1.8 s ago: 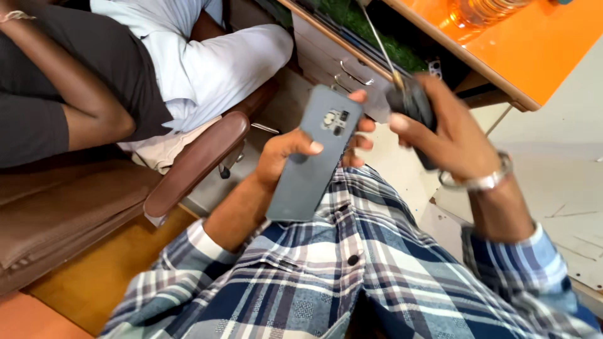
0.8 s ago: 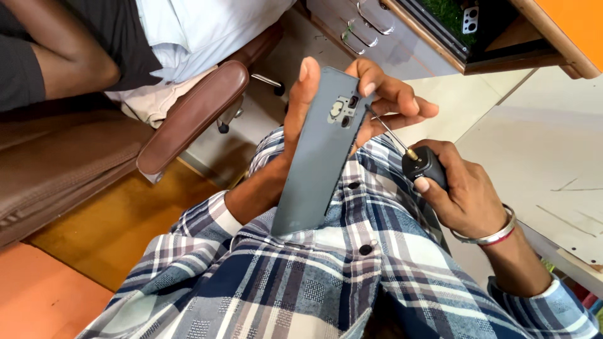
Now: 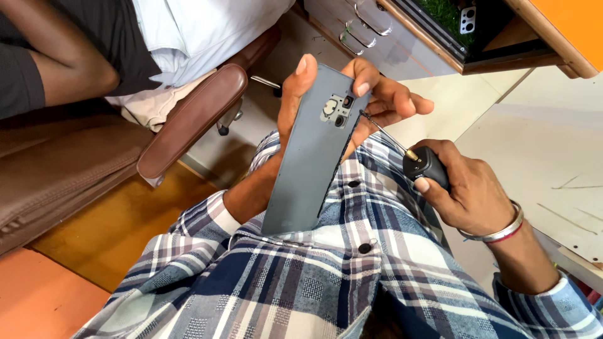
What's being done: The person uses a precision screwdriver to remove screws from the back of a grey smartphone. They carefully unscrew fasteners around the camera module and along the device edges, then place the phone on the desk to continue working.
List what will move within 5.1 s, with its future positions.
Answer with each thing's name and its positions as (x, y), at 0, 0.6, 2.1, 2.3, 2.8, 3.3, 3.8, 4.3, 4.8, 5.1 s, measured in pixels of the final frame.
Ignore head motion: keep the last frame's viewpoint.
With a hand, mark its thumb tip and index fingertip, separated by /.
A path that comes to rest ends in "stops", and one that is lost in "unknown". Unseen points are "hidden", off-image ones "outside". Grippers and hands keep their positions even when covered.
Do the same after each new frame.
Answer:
grey smartphone back panel: (314, 153) (311, 152) (306, 149) (305, 149) (305, 151) (303, 150) (300, 150) (296, 150) (291, 151) (290, 153)
black electric precision screwdriver: (425, 168) (423, 168) (417, 171) (417, 172) (427, 168) (414, 169) (414, 171) (410, 169) (405, 176) (410, 172)
left hand: (299, 57)/(350, 109) (291, 58)/(342, 110) (276, 56)/(330, 96) (278, 56)/(329, 95) (283, 64)/(331, 98) (278, 65)/(329, 101) (276, 64)/(326, 102) (273, 61)/(319, 97) (272, 60)/(319, 101) (268, 61)/(317, 103)
right hand: (419, 179)/(422, 148) (420, 177)/(416, 150) (415, 182)/(413, 151) (413, 183)/(412, 153) (419, 178)/(418, 147) (409, 178)/(408, 149) (408, 183)/(406, 150) (404, 180)/(401, 147) (397, 189)/(396, 155) (403, 182)/(402, 149)

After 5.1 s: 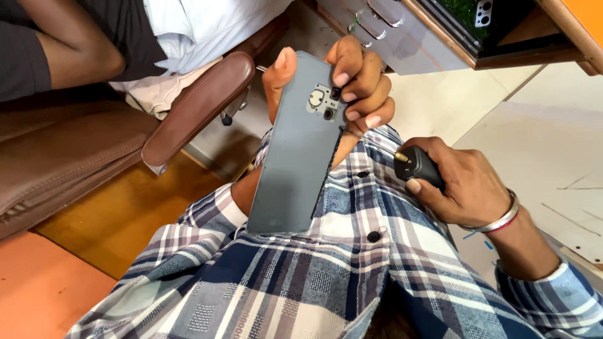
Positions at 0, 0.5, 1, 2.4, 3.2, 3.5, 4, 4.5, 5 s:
grey smartphone back panel: (298, 145) (296, 146) (293, 145) (287, 140) (286, 139) (286, 138) (286, 135) (272, 148) (266, 146)
left hand: (277, 48)/(327, 94) (283, 45)/(327, 97) (287, 41)/(332, 99) (279, 38)/(327, 89) (275, 33)/(325, 92) (277, 35)/(328, 87) (292, 29)/(330, 98) (296, 34)/(330, 95) (297, 35)/(330, 93)

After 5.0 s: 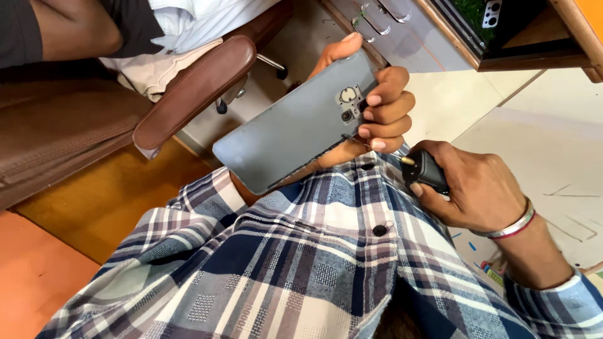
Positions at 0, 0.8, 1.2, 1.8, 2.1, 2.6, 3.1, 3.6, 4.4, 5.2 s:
grey smartphone back panel: (297, 124) (296, 123) (301, 118) (421, 207) (492, 171) (466, 98) (536, 78) stops
black electric precision screwdriver: (425, 171) (428, 171) (426, 169) (434, 202) (538, 196) (544, 113) (509, 157) (371, 149) (316, 193) (337, 151)
left hand: (327, 13)/(353, 79) (326, 27)/(351, 83) (319, 51)/(342, 98) (433, 73)/(440, 103) (505, 114)/(514, 79) (446, 133)/(427, 80) (452, 115)/(443, 86) (282, 53)/(308, 54) outside outside
right hand: (417, 185)/(423, 147) (412, 186)/(420, 148) (416, 187)/(420, 151) (421, 202)/(417, 172) (504, 181)/(530, 169) (501, 109)/(539, 93) (503, 151)/(486, 130) (361, 163)/(360, 151) (307, 100)/(274, 120) (362, 105)/(300, 139)

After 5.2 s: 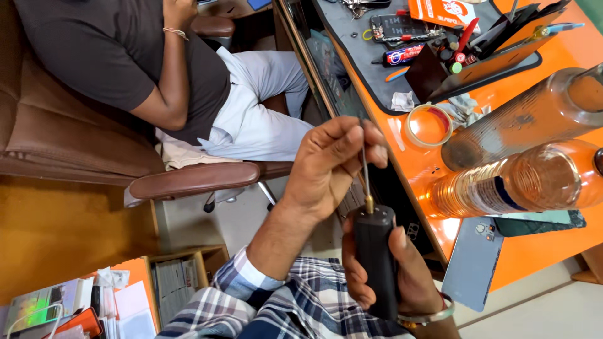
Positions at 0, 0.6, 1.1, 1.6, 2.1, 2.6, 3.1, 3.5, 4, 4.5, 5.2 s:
grey smartphone back panel: (473, 262) (473, 262) (473, 262) (473, 262) (445, 243) (404, 256) (336, 228) (320, 223) (324, 221) stops
black electric precision screwdriver: (375, 245) (346, 199) (360, 273) (462, 289) (448, 298) (389, 304) (382, 313) (374, 305) (373, 306) (372, 309) (371, 311)
left hand: (348, 131)/(366, 134) (317, 105)/(324, 102) (173, 4)/(195, 3) (338, 216)/(333, 208) (413, 261)/(396, 265) (403, 219)/(426, 213) (337, 199)/(359, 218) (329, 194)/(356, 218) (331, 194)/(358, 219) (329, 192)/(356, 215) (327, 191)/(351, 213)
right hand: (407, 226)/(348, 227) (343, 214)/(345, 196) (353, 252)/(360, 218) (478, 292)/(451, 267) (428, 281)/(450, 285) (369, 308)/(373, 289) (375, 319)/(382, 295) (368, 312)/(376, 289) (365, 312)/(375, 288) (363, 317)/(375, 290) (361, 320)/(375, 291)

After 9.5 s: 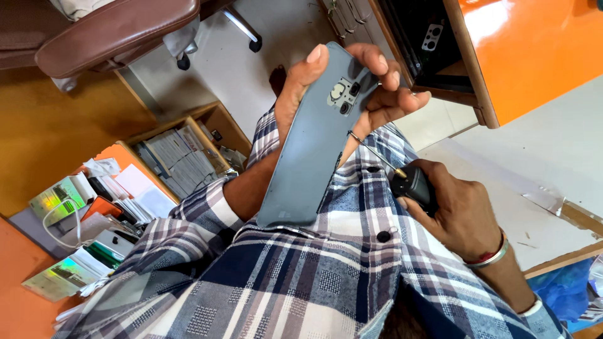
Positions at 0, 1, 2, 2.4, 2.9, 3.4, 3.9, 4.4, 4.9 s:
grey smartphone back panel: (312, 137) (306, 136) (302, 136) (302, 136) (298, 139) (302, 140) (304, 135) (295, 127) (296, 128)
left hand: (316, 52)/(371, 89) (306, 48)/(355, 81) (299, 45)/(348, 78) (304, 52)/(350, 82) (310, 66)/(357, 83) (317, 69)/(363, 90) (311, 63)/(361, 84) (287, 47)/(343, 66) (288, 50)/(347, 69)
right hand: (401, 199)/(416, 166) (402, 205)/(412, 169) (402, 204)/(408, 167) (403, 204)/(406, 167) (397, 205)/(402, 167) (393, 207)/(394, 167) (393, 204)/(399, 167) stops

